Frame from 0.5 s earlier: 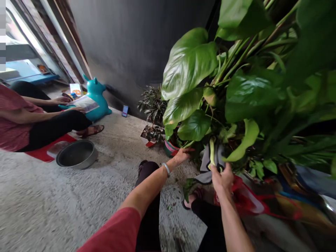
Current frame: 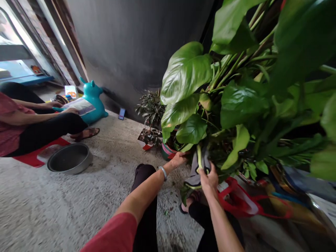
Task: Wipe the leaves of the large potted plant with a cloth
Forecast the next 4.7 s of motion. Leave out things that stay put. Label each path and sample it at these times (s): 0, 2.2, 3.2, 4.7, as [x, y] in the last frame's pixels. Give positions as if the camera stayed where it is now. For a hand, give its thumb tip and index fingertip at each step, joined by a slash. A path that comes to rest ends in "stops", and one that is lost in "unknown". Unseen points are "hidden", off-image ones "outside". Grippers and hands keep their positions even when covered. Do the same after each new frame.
gray and yellow-green cloth: [198, 170] [241, 227] [307, 179] [286, 229]
left hand: [187, 162]/[191, 154] [209, 181]/[217, 169] [247, 148]/[253, 130] [219, 133]/[219, 116]
right hand: [203, 170]/[208, 165] [257, 224]/[250, 205] [327, 182]/[331, 163] [309, 210]/[293, 174]

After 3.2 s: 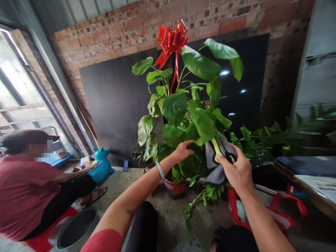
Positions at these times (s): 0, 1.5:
gray and yellow-green cloth: [218, 158] [200, 188]
left hand: [193, 154]/[195, 142] [170, 151]/[171, 142]
right hand: [219, 155]/[225, 145] [201, 171]/[197, 157]

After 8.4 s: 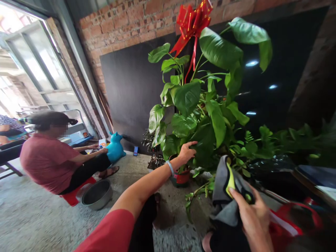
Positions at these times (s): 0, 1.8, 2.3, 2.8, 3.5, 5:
gray and yellow-green cloth: [229, 190] [200, 188] [220, 205] [196, 137] [208, 165] [204, 151]
left hand: [195, 152]/[197, 143] [198, 155]/[200, 146] [200, 158]/[207, 151] [180, 133]/[179, 131] [182, 138]/[181, 139] [196, 165]/[193, 149]
right hand: [231, 183]/[241, 180] [203, 176]/[209, 174] [220, 200]/[230, 199] [193, 141]/[206, 131] [204, 154]/[215, 142] [203, 156]/[216, 147]

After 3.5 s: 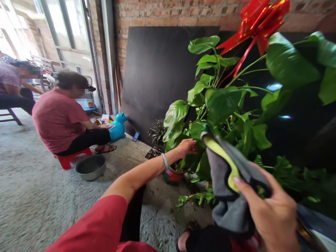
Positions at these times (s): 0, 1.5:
gray and yellow-green cloth: [231, 183] [222, 165]
left hand: [197, 143]/[196, 144] [203, 174]/[203, 157]
right hand: [233, 172]/[242, 162] [223, 171]/[235, 165]

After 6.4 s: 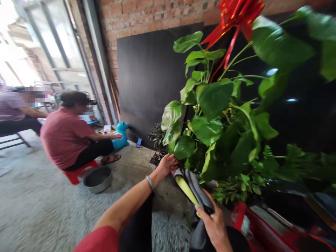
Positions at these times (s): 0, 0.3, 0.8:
gray and yellow-green cloth: [194, 200] [197, 195] [185, 174]
left hand: [169, 154]/[172, 155] [159, 142]/[161, 143] unknown
right hand: [197, 203]/[198, 189] [200, 194]/[204, 182] [188, 167]/[193, 155]

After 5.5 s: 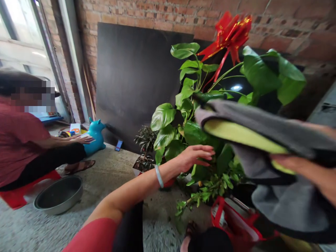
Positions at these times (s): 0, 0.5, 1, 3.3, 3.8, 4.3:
gray and yellow-green cloth: hidden [263, 149] [250, 152] [212, 204] [232, 197] [229, 197]
left hand: [212, 155]/[212, 150] [229, 133]/[229, 132] [214, 131]/[221, 132] [190, 156]/[194, 158] [182, 151]/[187, 153] [182, 150]/[187, 152]

